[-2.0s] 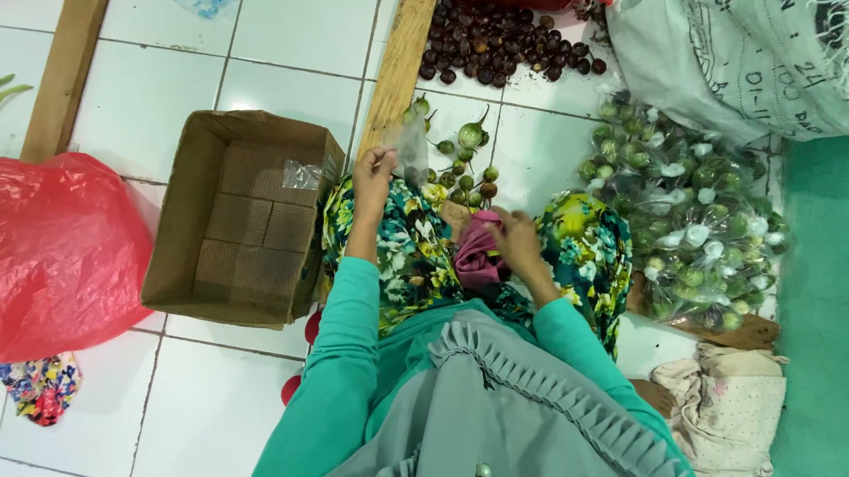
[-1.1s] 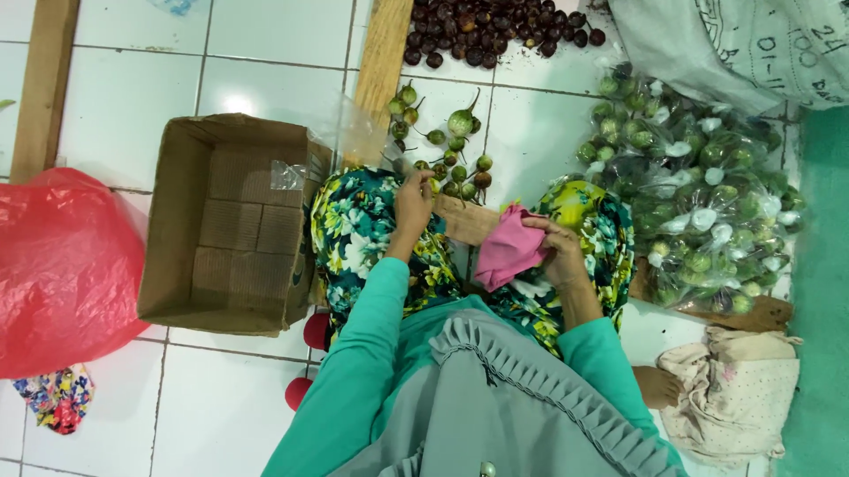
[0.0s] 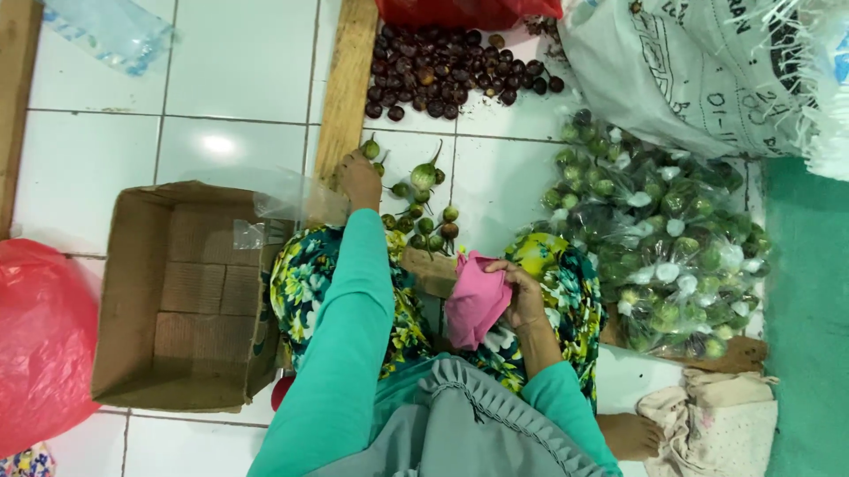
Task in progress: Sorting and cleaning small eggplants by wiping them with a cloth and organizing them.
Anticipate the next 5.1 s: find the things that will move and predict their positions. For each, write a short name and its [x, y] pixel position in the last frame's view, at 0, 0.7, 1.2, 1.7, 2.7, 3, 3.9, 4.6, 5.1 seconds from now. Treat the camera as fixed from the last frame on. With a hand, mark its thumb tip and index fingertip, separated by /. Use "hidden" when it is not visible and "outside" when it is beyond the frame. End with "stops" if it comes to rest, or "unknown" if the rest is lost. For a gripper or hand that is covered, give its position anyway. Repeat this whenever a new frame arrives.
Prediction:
pink patterned cloth: [476, 299] [474, 297] [463, 299] [448, 317] [458, 349] [475, 358] [458, 377] [466, 383] [455, 376]
small round green eggplant: [381, 193] [420, 242] [421, 277] [422, 322] [392, 338] [411, 351] [412, 356] [403, 354] [400, 338]
left hand: [365, 164]/[356, 155] [413, 242]/[428, 247] [462, 316]/[452, 304] [430, 317]/[432, 312] [422, 350]/[417, 313] [441, 368]/[439, 357] [442, 372]/[435, 365] [434, 371]/[429, 358] [432, 355]/[426, 343]
right hand: [507, 276]/[491, 269] [498, 276]/[496, 252] [473, 295]/[479, 268] [456, 333]/[452, 315] [503, 358]/[494, 323] [522, 343]/[522, 327] [488, 364]/[481, 366] [493, 356]/[489, 349] [481, 375]/[477, 368]

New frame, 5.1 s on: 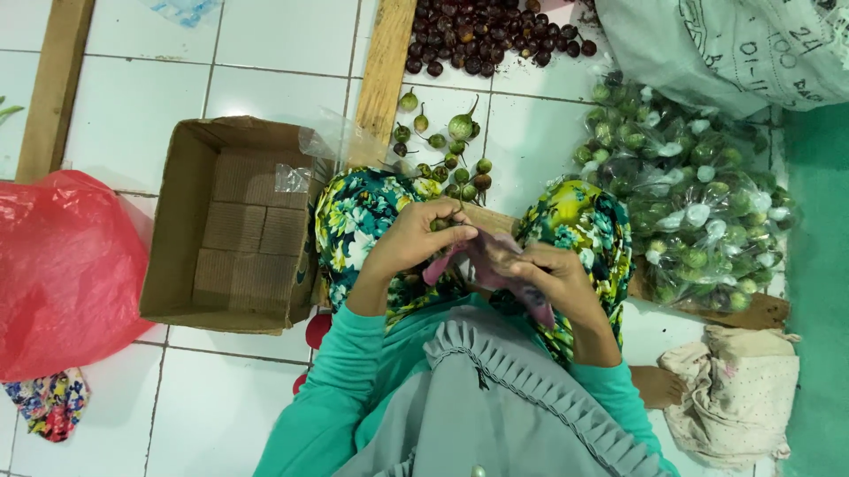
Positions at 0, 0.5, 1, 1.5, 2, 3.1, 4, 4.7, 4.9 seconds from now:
pink patterned cloth: [491, 265] [521, 267] [484, 263] stops
small round green eggplant: [440, 224] [464, 223] [475, 221] [479, 218] [481, 216] [479, 217] [476, 217] [478, 225] [474, 225]
left hand: [472, 232]/[466, 228] [466, 217]/[481, 204] [480, 233]/[482, 205] [480, 231]/[480, 204] [480, 230]/[480, 205] [479, 228]/[484, 202] [478, 230]/[482, 202] [481, 240]/[463, 183] [474, 239]/[456, 181]
right hand: [515, 270]/[511, 266] [556, 235]/[552, 219] [496, 246]/[488, 211] [498, 241]/[493, 206] [502, 244]/[495, 200] [498, 248]/[496, 217] [495, 248]/[489, 211] [496, 242]/[490, 210] [490, 260]/[477, 233]

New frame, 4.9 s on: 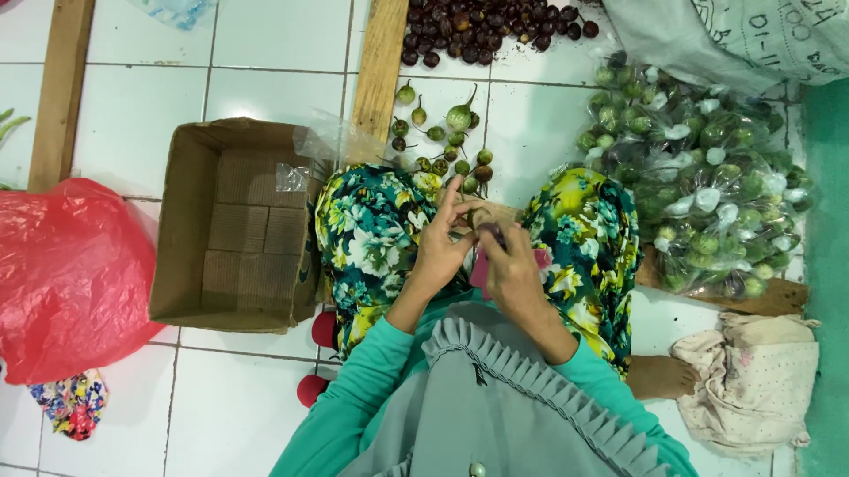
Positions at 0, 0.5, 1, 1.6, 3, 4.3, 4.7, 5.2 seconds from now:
pink patterned cloth: [487, 260] [491, 260] [498, 259] [505, 260] [498, 265] [491, 259] [502, 263] [485, 261]
small round green eggplant: [479, 220] [479, 223] [481, 229] [482, 234] [482, 227] [481, 224] [490, 234] [483, 220]
left hand: [479, 234]/[459, 176] [480, 236]/[458, 175] [485, 247]/[462, 176] [487, 252]/[469, 178] [489, 242]/[477, 195] [488, 238]/[480, 191] [490, 250]/[480, 199] [485, 236]/[485, 206]
right hand: [496, 255]/[481, 228] [499, 250]/[481, 226] [509, 250]/[489, 234] [520, 238]/[497, 226] [512, 240]/[500, 219] [499, 247]/[487, 232] [512, 229]/[500, 214] [502, 235]/[498, 212]

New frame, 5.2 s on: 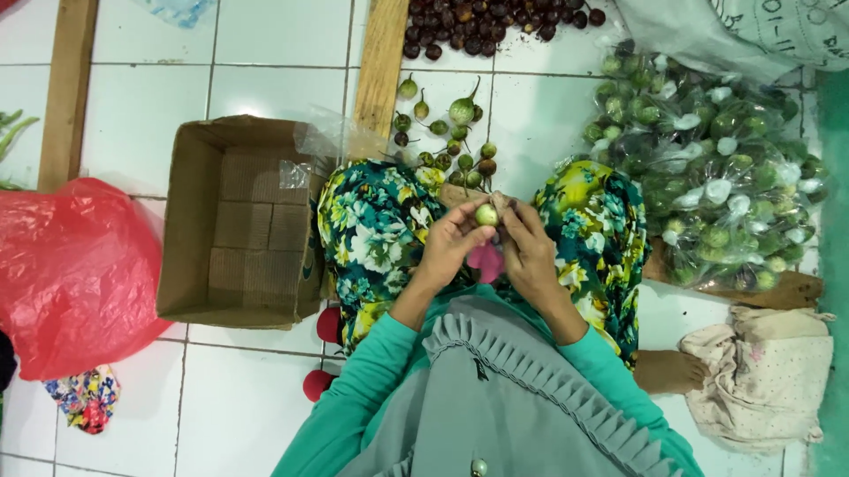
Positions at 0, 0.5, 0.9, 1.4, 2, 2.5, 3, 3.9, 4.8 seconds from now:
left hand: [489, 231]/[489, 201] [469, 215]/[478, 193] [481, 226]/[474, 204] [488, 235]/[482, 207] [482, 227]/[478, 197] [483, 231]/[482, 203] [487, 234]/[483, 205] [484, 230]/[476, 205] [485, 235]/[460, 190]
right hand: [505, 230]/[501, 207] [513, 242]/[507, 220] [501, 248]/[497, 222] [510, 250]/[503, 223] [508, 254]/[498, 228] [507, 256]/[495, 234] [505, 251]/[493, 228] [498, 252]/[482, 227] [493, 254]/[481, 234]

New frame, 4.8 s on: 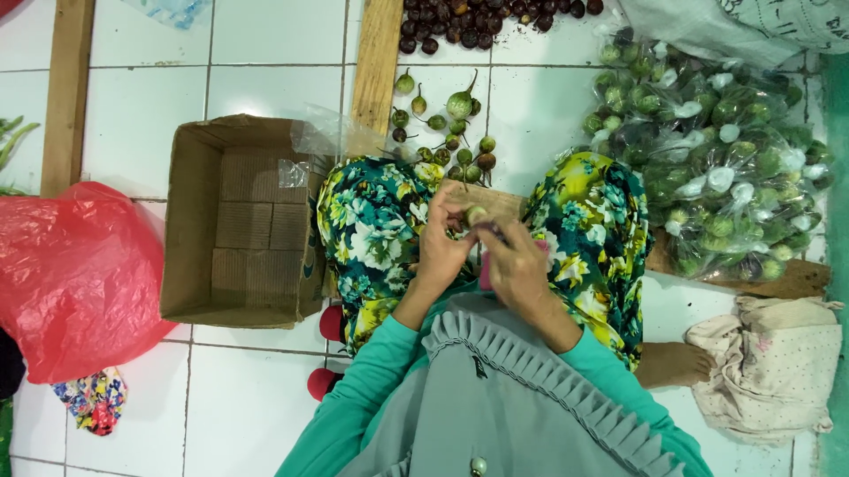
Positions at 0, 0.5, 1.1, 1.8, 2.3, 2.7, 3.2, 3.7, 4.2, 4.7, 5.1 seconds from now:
pink patterned cloth: [490, 261] [488, 261] [503, 263] [498, 273] [503, 270] [501, 277] [488, 282] [475, 269] [454, 254] [449, 245] [456, 246]
small round green eggplant: [478, 216] [476, 217] [488, 228] [485, 224] [474, 224] [456, 212] [450, 203] [435, 209] [425, 219] [416, 209] [431, 207]
left hand: [485, 231]/[458, 186] [483, 229]/[463, 188] [491, 245]/[467, 199] [485, 245]/[466, 191] [481, 243]/[478, 208] [457, 226]/[455, 200] [443, 212]/[452, 201] [423, 206]/[429, 203] [411, 217]/[420, 210] [402, 207]/[412, 202] [420, 205]/[431, 203]
right hand: [493, 250]/[480, 230] [494, 248]/[477, 223] [519, 228]/[505, 205] [506, 250]/[506, 224] [514, 235]/[514, 216] [508, 246]/[492, 226] [478, 266]/[460, 246] [462, 255]/[446, 237] [445, 250]/[427, 227] [444, 228]/[428, 207] [437, 203]/[432, 193]

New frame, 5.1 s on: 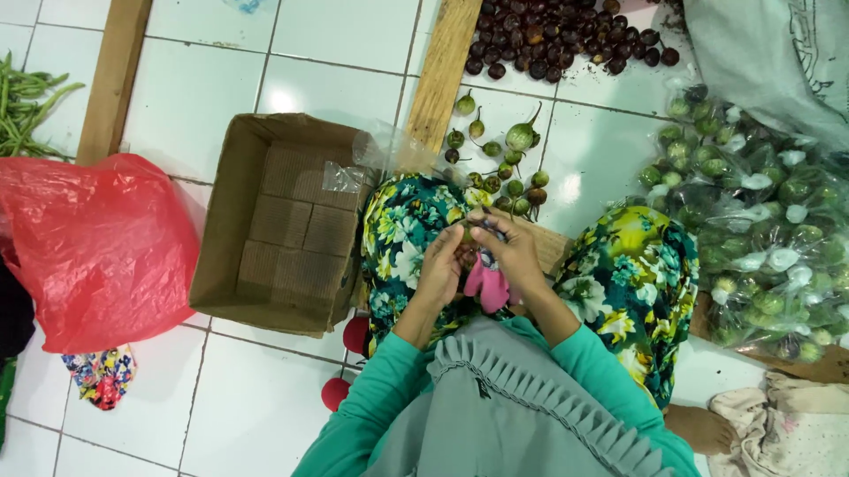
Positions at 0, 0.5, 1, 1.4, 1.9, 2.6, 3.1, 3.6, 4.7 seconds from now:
pink patterned cloth: [488, 277] [499, 275] [522, 269] [532, 267] [522, 232] [517, 208] [569, 266] [561, 240] [566, 224]
small clear plastic bag: [397, 151] [397, 151] [397, 151] [413, 148] [466, 167] [470, 160] [441, 140] [459, 109] [414, 124]
small round green eggplant: [467, 233] [478, 238] [497, 231] [512, 227] [500, 184] hidden hidden hidden hidden
left hand: [456, 229]/[467, 228] [463, 228]/[477, 232] [395, 179]/[377, 168] [382, 151]/[382, 146] [458, 186]/[474, 180] [456, 170]/[465, 166] [424, 128]/[426, 121] [446, 99]/[446, 72] [467, 105]/[459, 91]
right hand: [476, 231]/[471, 220] [487, 233]/[486, 225] [514, 226]/[520, 221] [531, 223]/[536, 220] [524, 182]/[531, 175] [492, 156]/[498, 138] [586, 210]/[585, 200] [586, 201]/[582, 193] [590, 185]/[582, 179]

